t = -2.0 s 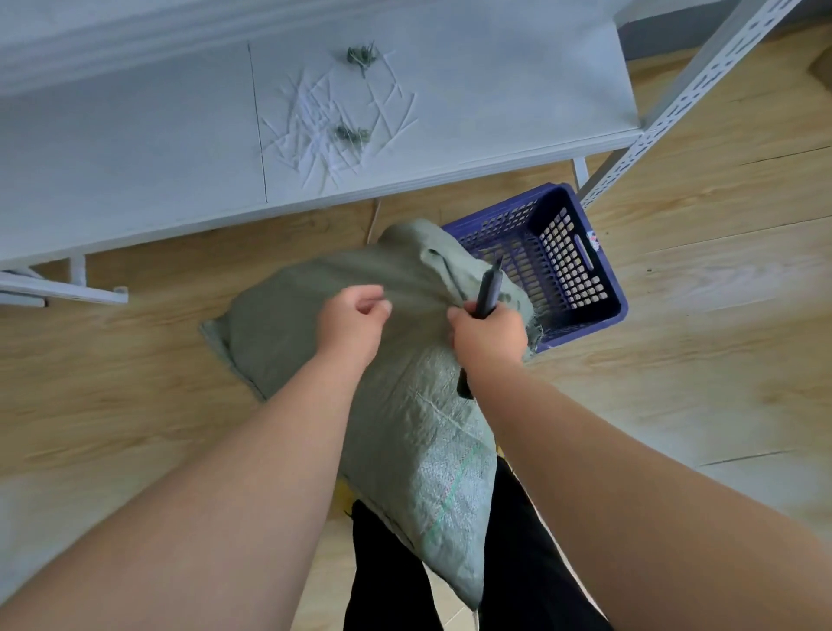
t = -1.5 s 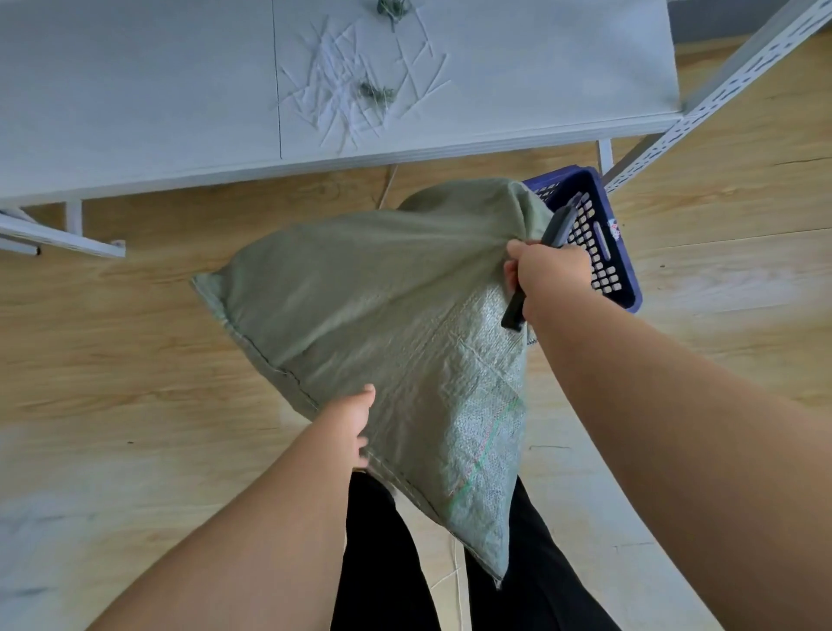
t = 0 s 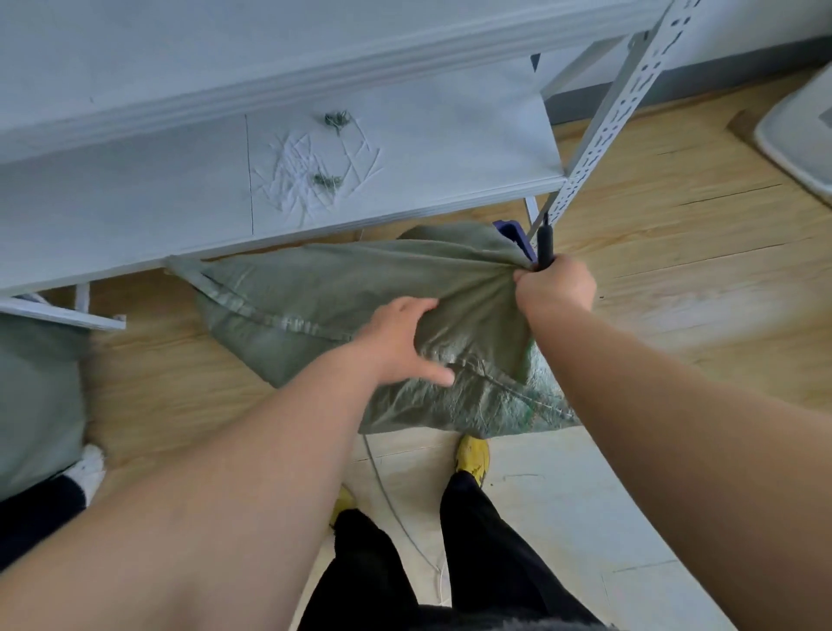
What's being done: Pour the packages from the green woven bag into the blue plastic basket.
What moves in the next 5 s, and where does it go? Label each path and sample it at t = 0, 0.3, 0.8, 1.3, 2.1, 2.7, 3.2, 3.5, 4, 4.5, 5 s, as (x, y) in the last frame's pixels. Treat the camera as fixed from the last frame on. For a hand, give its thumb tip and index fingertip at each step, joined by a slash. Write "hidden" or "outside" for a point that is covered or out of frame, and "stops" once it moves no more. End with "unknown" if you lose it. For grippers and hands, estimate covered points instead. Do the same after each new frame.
green woven bag: (390, 325) (404, 324) (439, 308) (440, 301) (491, 283) (578, 303) (583, 240) (581, 249) (585, 292) (568, 271) (572, 225)
black utility knife: (545, 254) (544, 246) (519, 255) (580, 231) (638, 174) (684, 148) outside outside (614, 157) (636, 129) outside
left hand: (452, 380)/(434, 306) (424, 347)/(426, 320) (485, 250)/(478, 245) (387, 282)/(398, 241) (532, 283)/(509, 294) (482, 335)/(477, 314) (393, 168)/(400, 154) (399, 150)/(414, 140) (570, 141)/(550, 101) (563, 338)/(441, 290) (382, 156)/(390, 175)
right hand: (524, 268)/(528, 268) (526, 262)/(531, 254) (503, 291)/(502, 266) (574, 254)/(564, 233) (632, 190)/(627, 182) (679, 167)/(668, 156) (749, 0)/outside (705, 24)/(687, 7) (547, 186)/(574, 163) (583, 137)/(607, 135) outside

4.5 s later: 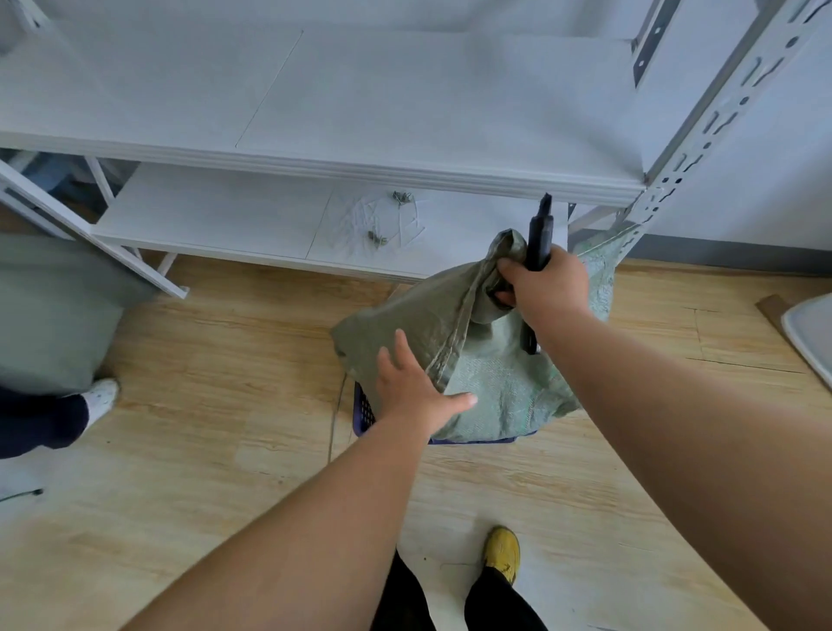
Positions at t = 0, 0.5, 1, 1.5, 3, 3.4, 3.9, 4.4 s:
green woven bag: (474, 345) (478, 313) (470, 317) (502, 321) (487, 314) stops
black utility knife: (537, 267) (586, 190) (543, 202) (580, 214) (588, 267) (588, 255) (578, 241) (555, 235)
left hand: (471, 400)/(399, 335) (374, 233)/(372, 245) (403, 216)/(385, 180) (459, 223)/(449, 227) (449, 221)/(435, 226) (437, 230)/(424, 234) (428, 233)/(413, 236) (434, 224)/(419, 229)
right hand: (505, 261)/(516, 265) (551, 184)/(565, 185) (505, 196)/(520, 198) (550, 220)/(557, 201) (560, 267)/(569, 261) (553, 258)/(558, 249) (543, 247)/(547, 242) (514, 226)/(528, 218)

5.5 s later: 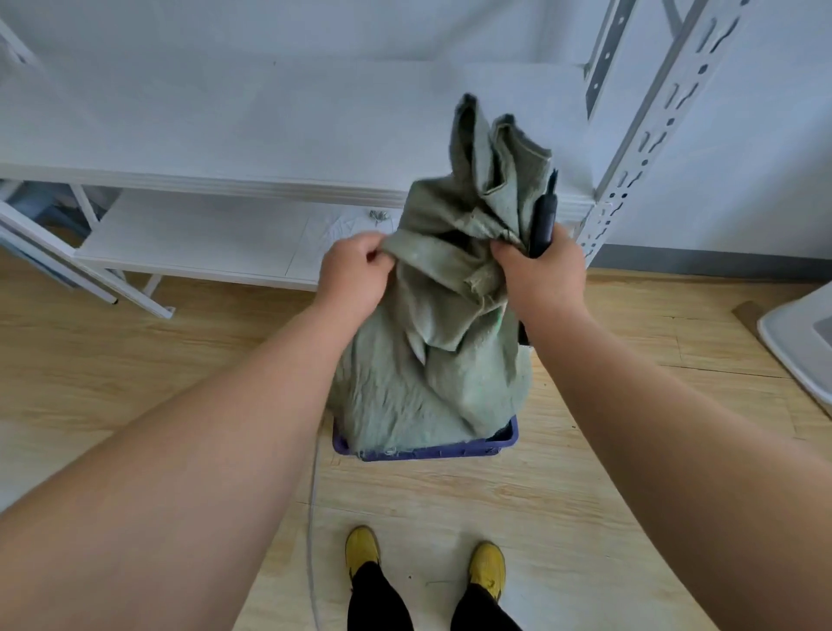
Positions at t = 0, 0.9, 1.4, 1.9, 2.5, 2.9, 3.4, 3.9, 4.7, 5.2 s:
green woven bag: (442, 306) (445, 321) (427, 310) (423, 276) (410, 304) (402, 276) (405, 249) (393, 250) (378, 273) (362, 258)
black utility knife: (538, 247) (502, 250) (489, 301) (492, 249) (441, 231) (452, 279) (467, 233) (454, 224) (446, 284) (415, 268)
left hand: (386, 253)/(400, 251) (458, 288)/(447, 280) (461, 242)/(447, 245) (437, 277)/(413, 249) (395, 271)/(397, 270) (406, 234)/(406, 232) (408, 209)/(407, 199) (388, 198)/(379, 199) (387, 205)/(390, 204) (406, 294)/(391, 299)
right hand: (500, 237)/(516, 237) (451, 234)/(462, 244) (444, 285)/(464, 283) (448, 239)/(465, 245) (389, 198)/(407, 211) (399, 280)/(425, 264) (439, 236)/(443, 224) (420, 229)/(427, 221) (405, 267)/(423, 266) (368, 264)/(385, 262)

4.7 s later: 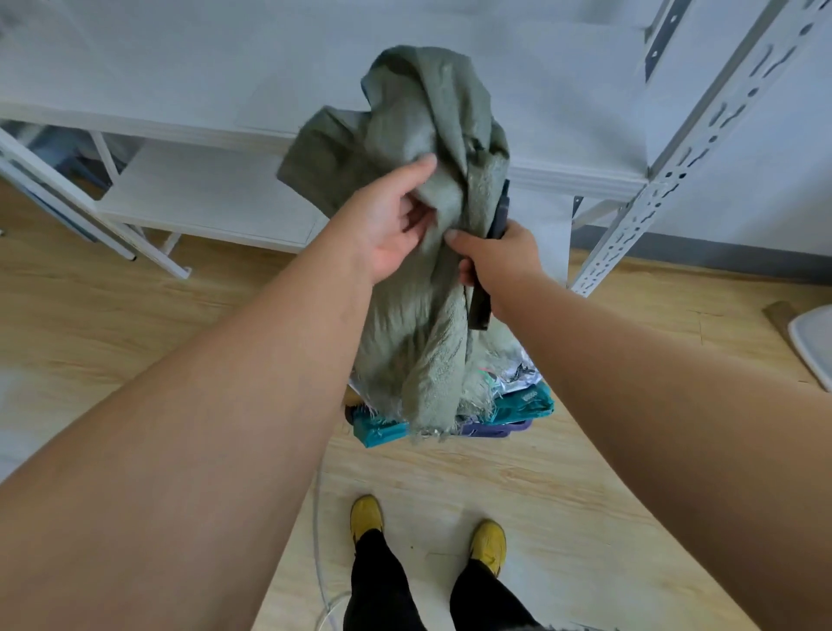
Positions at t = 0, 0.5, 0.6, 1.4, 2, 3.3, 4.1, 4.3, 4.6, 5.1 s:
green woven bag: (419, 241) (399, 224) (391, 216) (359, 236) (340, 182) (350, 258) (351, 225) (356, 226) (356, 247) (323, 267)
black utility knife: (489, 258) (457, 239) (462, 230) (443, 268) (425, 185) (430, 232) (424, 172) (430, 176) (431, 201) (400, 277)
left hand: (437, 166)/(438, 166) (442, 267)/(425, 271) (422, 250)/(404, 267) (421, 295)/(409, 294) (394, 220)/(387, 220) (387, 242)/(378, 238) (394, 187)/(388, 183) (400, 195)/(391, 190) (415, 286)/(380, 253) (348, 250)/(338, 251)
right hand: (447, 236)/(465, 237) (407, 231)/(425, 230) (409, 219)/(431, 213) (405, 279)/(414, 262) (389, 196)/(403, 175) (379, 236)/(396, 195) (388, 173)/(394, 140) (397, 179)/(401, 148) (392, 203)/(399, 185) (356, 281)/(385, 252)

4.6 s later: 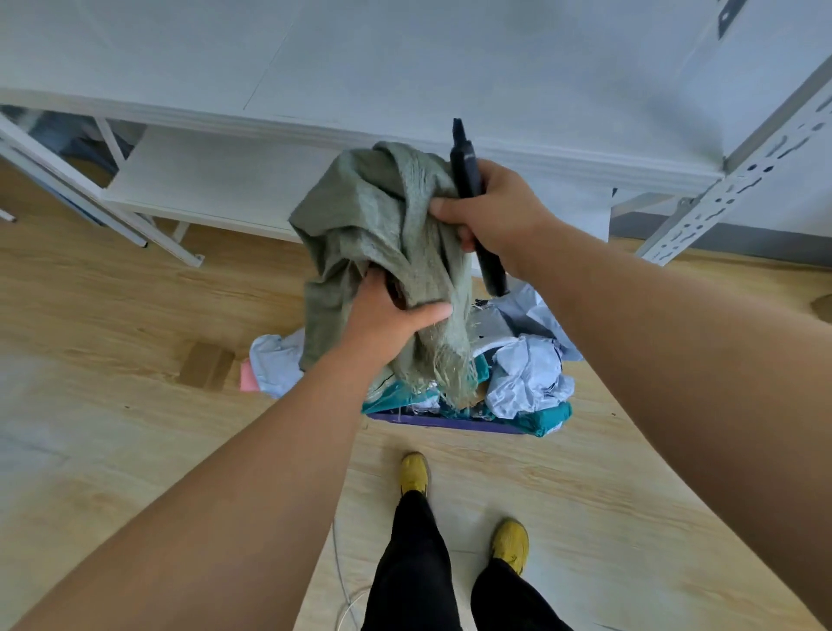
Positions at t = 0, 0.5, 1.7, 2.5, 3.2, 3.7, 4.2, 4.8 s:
green woven bag: (387, 260) (342, 274) (361, 296) (376, 314) (371, 318) (359, 310) (354, 346) (353, 338)
black utility knife: (477, 208) (432, 288) (453, 319) (460, 293) (473, 319) (452, 334) (438, 328) (442, 315)
glossy white mailer package: hidden hidden (420, 370) (420, 370) (420, 370) (420, 370) (420, 370) (420, 341)
left hand: (455, 305)/(412, 263) (374, 256)/(362, 255) (419, 303)/(423, 299) (448, 319)/(439, 304) unknown
right hand: (431, 211)/(440, 189) (384, 293)/(415, 257) (425, 312)/(437, 309) (438, 294)/(443, 285) (443, 315)/(459, 302) (442, 346)/(449, 341) (417, 317)/(419, 318) (423, 305)/(424, 308)

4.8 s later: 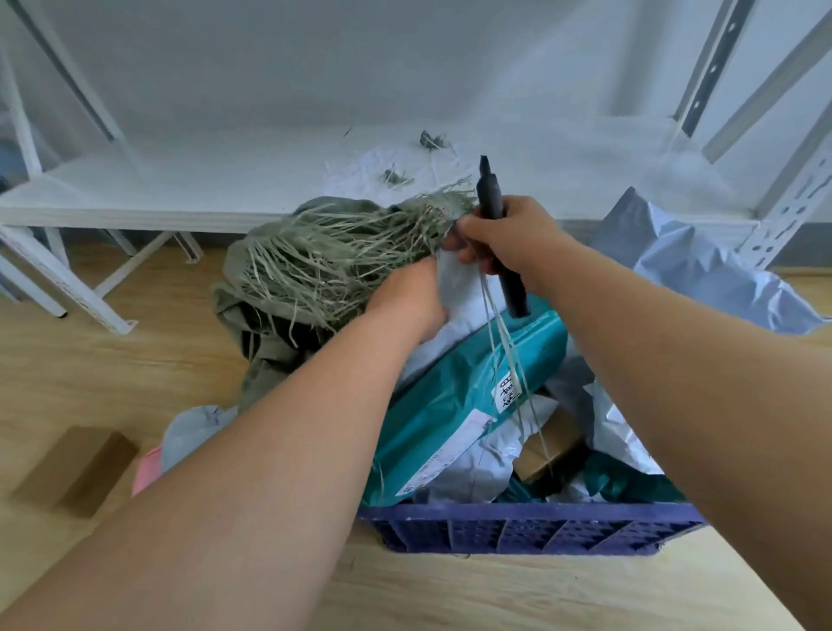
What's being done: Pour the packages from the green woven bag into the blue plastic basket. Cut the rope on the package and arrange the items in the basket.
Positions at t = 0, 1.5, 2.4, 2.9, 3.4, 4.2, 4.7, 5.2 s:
green woven bag: (318, 280) (363, 288) (335, 351) stops
black utility knife: (502, 238) (494, 314) (511, 329) (492, 350) (557, 311) (623, 238) (647, 238) (676, 226)
long teal mailer package: (462, 403) (462, 403) (462, 403) (462, 403) (462, 403) (485, 421) (476, 409) (380, 353)
glossy white mailer package: (462, 293) (520, 269) (514, 267) (483, 254) (578, 216) (626, 177) (663, 164) (715, 143)
gray mailer with handwritten label: hidden (408, 374) (417, 354) (427, 342) (475, 288) (514, 258) (526, 251) (512, 205)
left hand: (440, 302)/(439, 286) (432, 334)/(434, 281) (470, 396)/(431, 334) (430, 281)/(428, 277) (480, 436)/(421, 338) (503, 408)/(451, 327) (471, 412)/(437, 366) (379, 334)/(341, 324)
right hand: (461, 222)/(463, 228) (456, 322)/(505, 284) (467, 312)/(498, 301) (457, 305)/(466, 312) (526, 264)/(543, 255) (599, 242)/(626, 222) (628, 239)/(654, 207) (659, 229)/(689, 187)

